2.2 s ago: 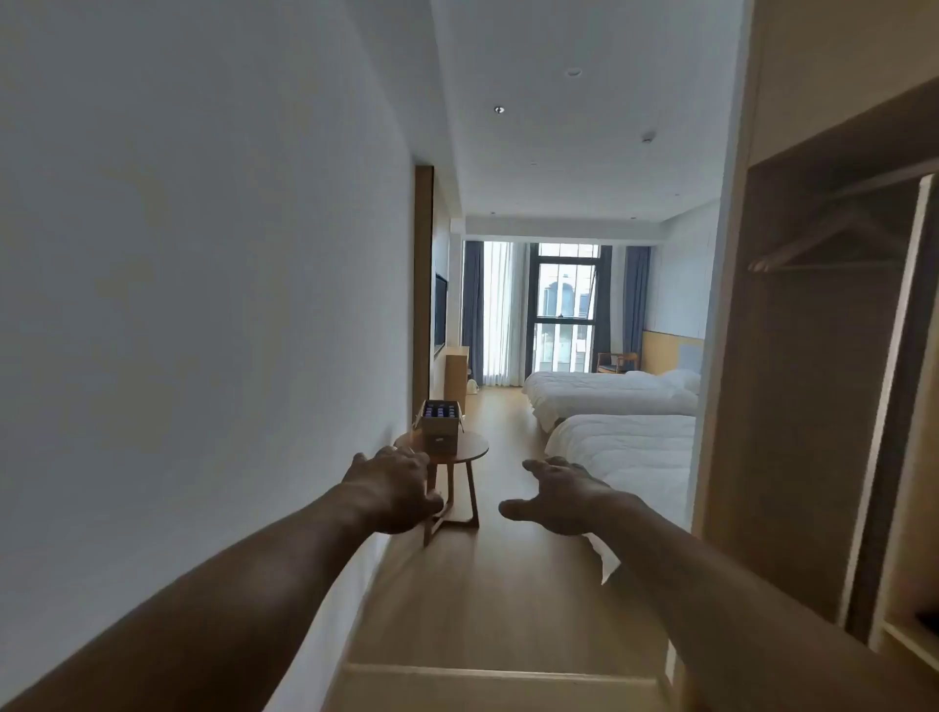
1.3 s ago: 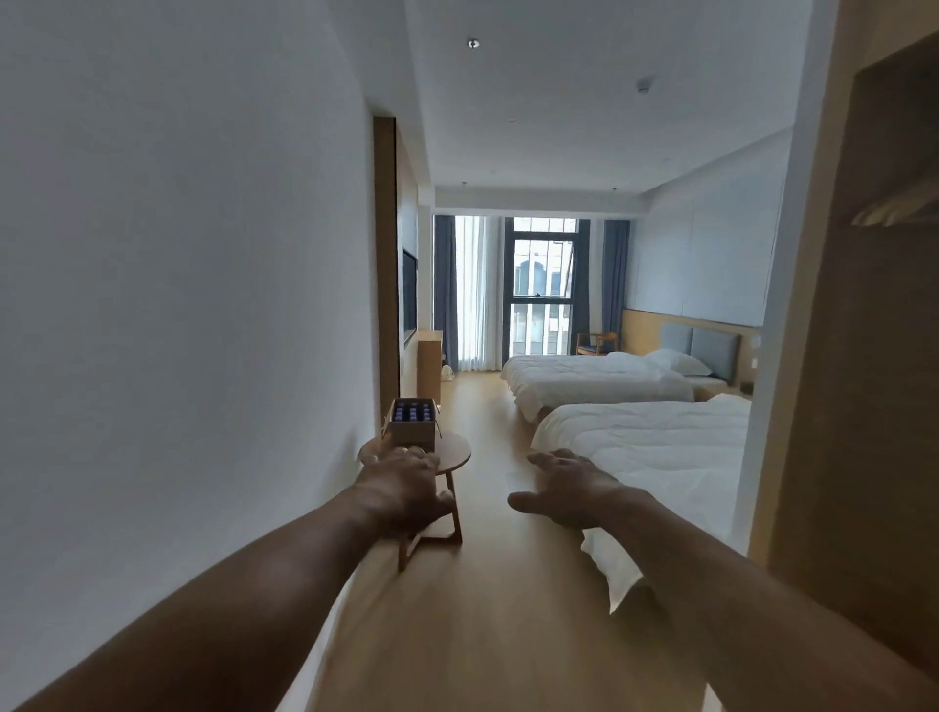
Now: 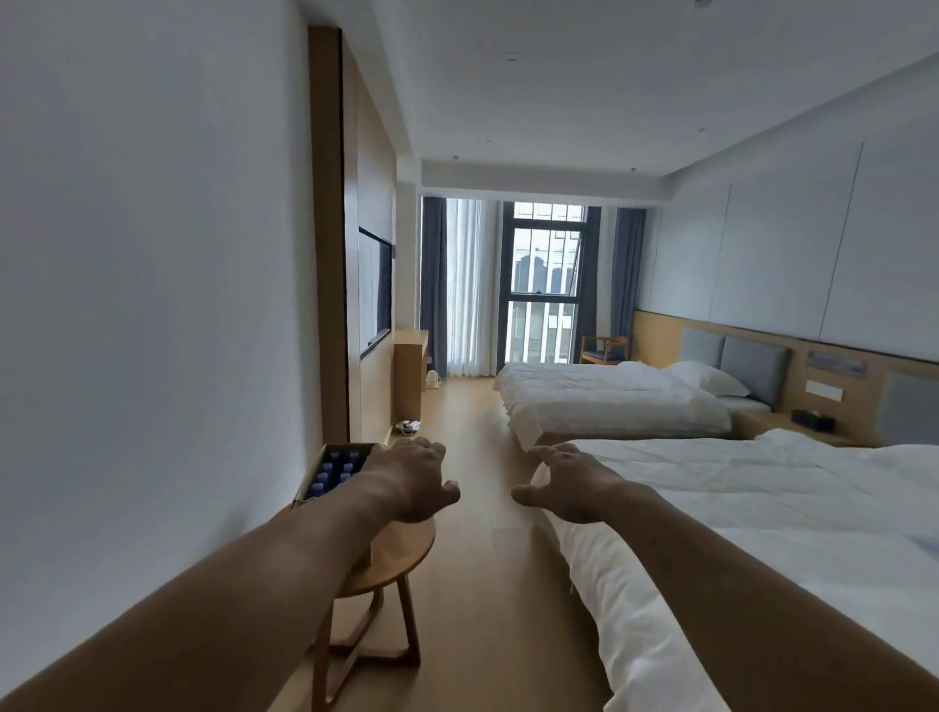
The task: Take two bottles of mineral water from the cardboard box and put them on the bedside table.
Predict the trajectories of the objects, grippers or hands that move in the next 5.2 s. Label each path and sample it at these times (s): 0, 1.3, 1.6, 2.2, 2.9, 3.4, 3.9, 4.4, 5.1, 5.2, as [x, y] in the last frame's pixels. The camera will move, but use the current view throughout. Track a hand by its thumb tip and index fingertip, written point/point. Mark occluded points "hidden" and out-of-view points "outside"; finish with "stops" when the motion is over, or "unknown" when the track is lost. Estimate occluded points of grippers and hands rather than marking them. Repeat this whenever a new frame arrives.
clear water bottle with purple cap: hidden hidden [372, 463] [372, 463] [372, 463] [371, 454] [360, 408] [355, 407] [349, 441] [349, 441]
clear water bottle with purple cap: hidden hidden hidden hidden [362, 443] [362, 443] [362, 443] [362, 443] [360, 466] [360, 462]
left hand: [460, 483]/[443, 450] [447, 376]/[437, 367] [430, 380]/[418, 373] [378, 411]/[367, 415] [352, 448]/[341, 457] [350, 445]/[336, 453] [344, 417]/[326, 421] [359, 410]/[347, 414] [353, 440]/[343, 443] [353, 439]/[342, 445]
right hand: [509, 489]/[530, 444] [459, 375]/[463, 364] [443, 378]/[441, 369] [387, 409]/[377, 408] [376, 464]/[361, 472] [373, 455]/[359, 460] [338, 396]/[337, 402] [331, 389]/[335, 399] [358, 465]/[350, 470] [361, 465]/[350, 467]

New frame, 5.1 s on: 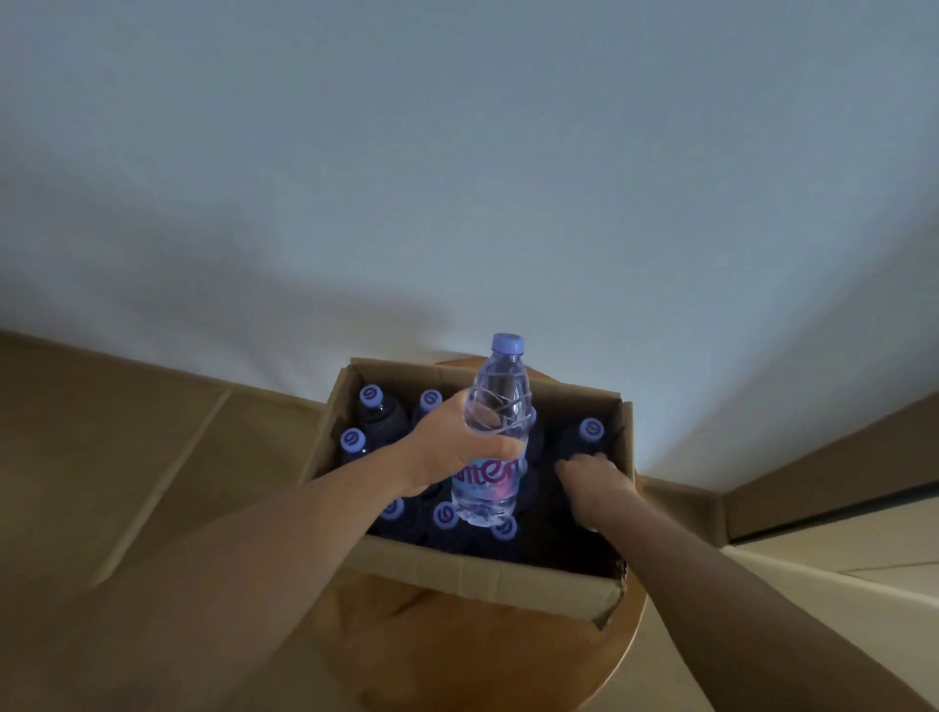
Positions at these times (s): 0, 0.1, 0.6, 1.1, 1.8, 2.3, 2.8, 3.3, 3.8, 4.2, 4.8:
clear water bottle with purple cap: [493, 433] [486, 435] [493, 384] [531, 332] outside hidden hidden hidden hidden hidden hidden
clear water bottle with purple cap: [565, 504] [566, 499] [596, 416] [723, 370] outside hidden hidden hidden hidden hidden hidden
left hand: [517, 451]/[516, 424] [514, 449]/[508, 423] [536, 399]/[516, 377] [594, 349]/[576, 322] outside unknown
right hand: [576, 499]/[563, 477] [560, 505]/[560, 476] [610, 398]/[613, 355] [756, 241]/[741, 248] outside unknown

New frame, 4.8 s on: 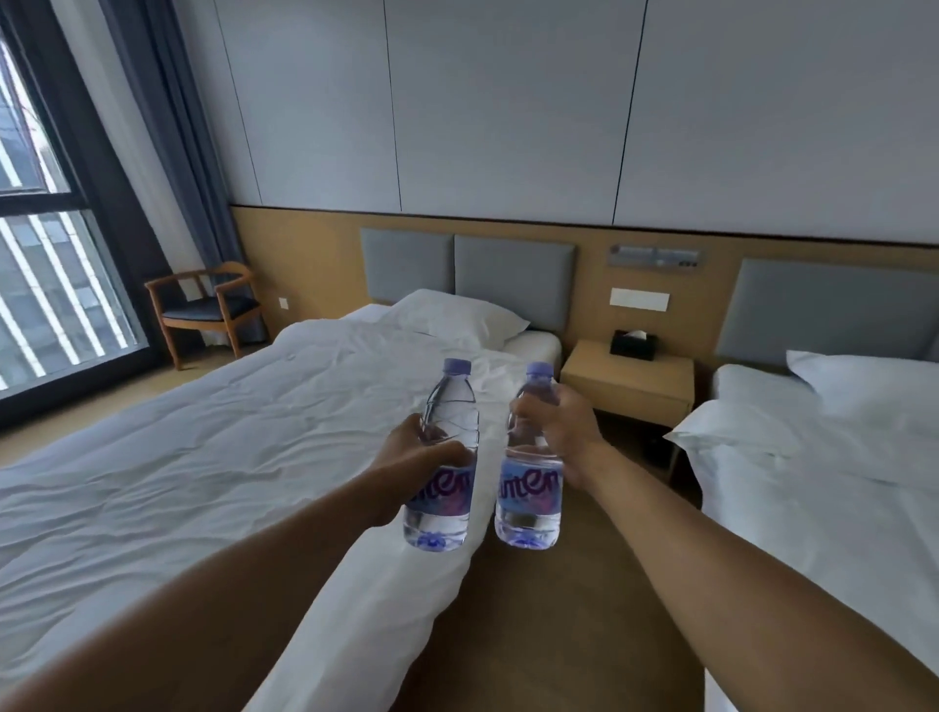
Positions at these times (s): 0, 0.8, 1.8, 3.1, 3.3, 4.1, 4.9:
clear water bottle with purple cap: [445, 457] [565, 318] [630, 276] [631, 318] [630, 329] [631, 339] [635, 321]
clear water bottle with purple cap: [533, 458] [616, 331] [662, 278] [647, 317] [645, 328] [646, 339] [649, 322]
left hand: [477, 456]/[452, 431] [582, 322]/[572, 317] [642, 275]/[634, 274] [635, 321]/[633, 316] [633, 335]/[633, 329] [636, 345]/[629, 338] [656, 298]/[648, 290]
right hand: [507, 406]/[511, 404] [608, 305]/[613, 307] [653, 260]/[660, 264] [643, 309]/[646, 312] [641, 323]/[644, 323] [642, 334]/[645, 332] [656, 295]/[671, 292]

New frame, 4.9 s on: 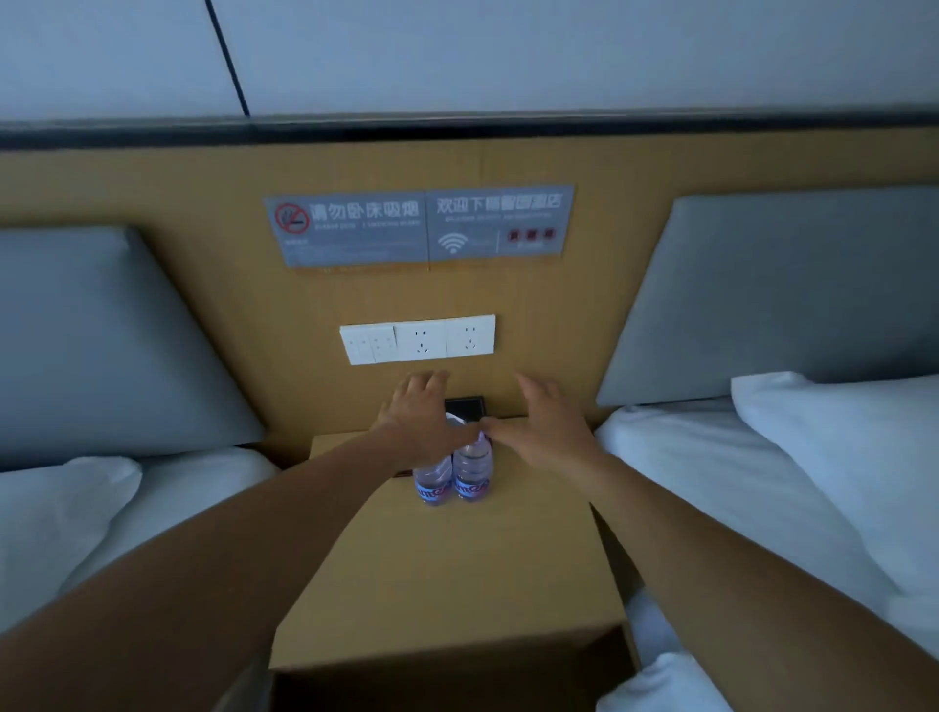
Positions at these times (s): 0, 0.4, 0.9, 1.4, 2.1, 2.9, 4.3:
left hand: [481, 424]/[444, 367] [630, 428]/[596, 347] outside unknown
right hand: [479, 417]/[517, 367] [684, 423]/[738, 371] unknown

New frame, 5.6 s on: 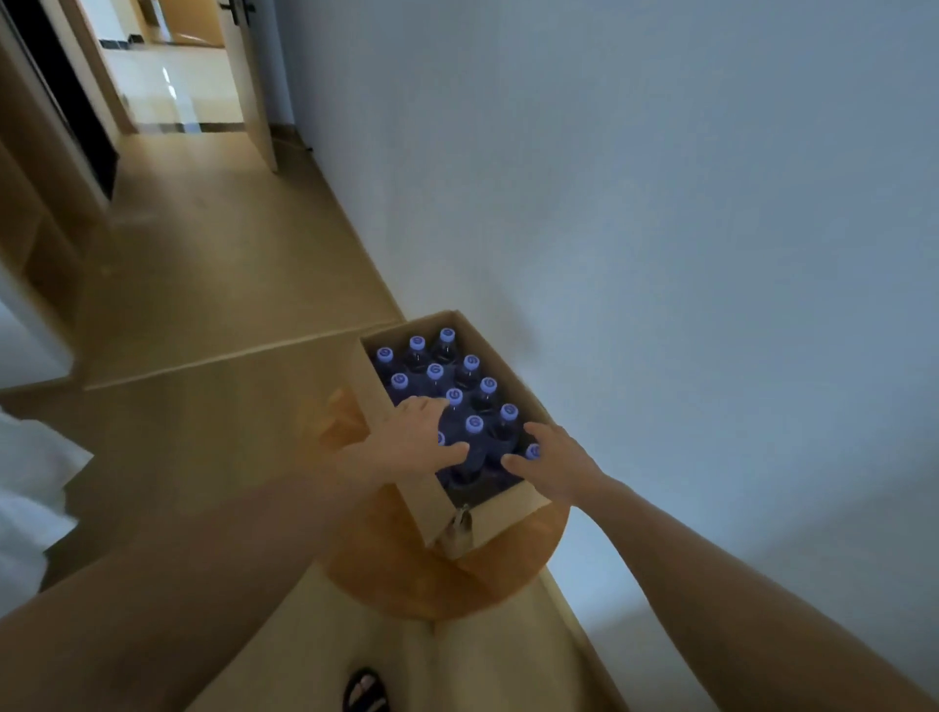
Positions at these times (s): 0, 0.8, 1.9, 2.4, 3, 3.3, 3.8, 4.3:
clear water bottle with purple cap: [528, 461] [509, 467] [461, 346] [449, 359] [436, 386] [434, 396] [421, 367] [307, 419]
clear water bottle with purple cap: [503, 430] [503, 430] [503, 430] [503, 430] [500, 434] [502, 436] [487, 372] [396, 364]
left hand: [474, 444]/[446, 405] [461, 401]/[436, 374] [408, 333]/[399, 324] [473, 353]/[467, 346] [459, 373]/[441, 371] [458, 381]/[431, 376] [443, 355]/[431, 361] [338, 391]/[314, 404]
right hand: [504, 453]/[525, 424] [506, 474]/[504, 453] [460, 292]/[456, 295] [439, 268]/[427, 293] [503, 442]/[489, 425] [506, 434]/[490, 424] [480, 358]/[471, 346] [355, 299]/[367, 314]

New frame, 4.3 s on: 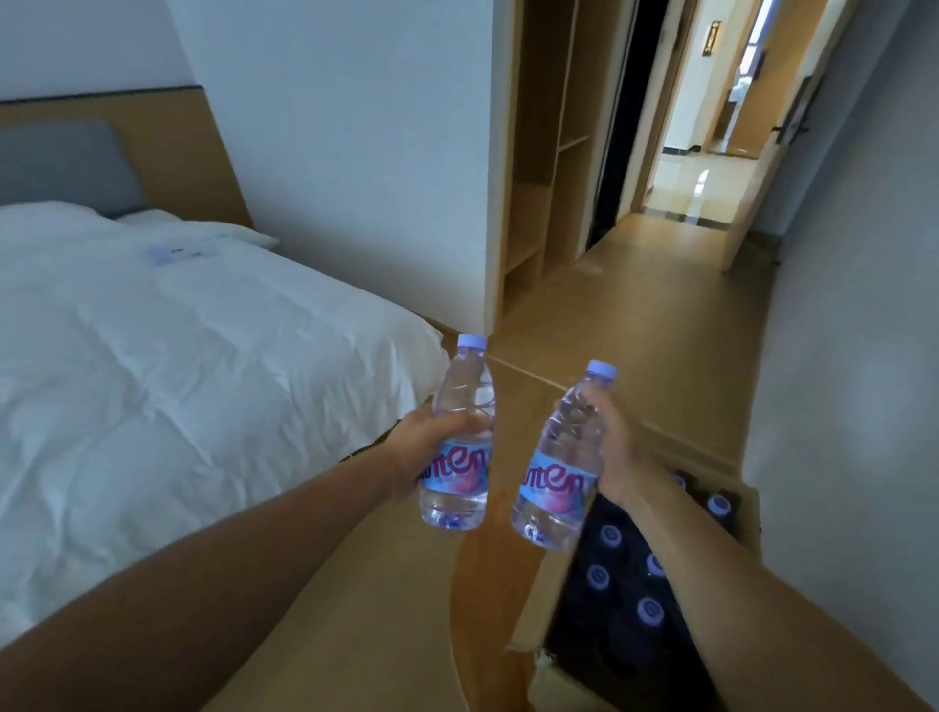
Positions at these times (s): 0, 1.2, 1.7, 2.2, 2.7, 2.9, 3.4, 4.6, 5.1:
clear water bottle with purple cap: [461, 435] outside outside outside outside outside outside outside outside
clear water bottle with purple cap: [565, 458] outside outside outside outside outside outside outside outside
left hand: [492, 434]/[483, 433] outside outside outside outside outside outside outside outside
right hand: [570, 384]/[574, 401] outside outside outside outside outside outside outside outside

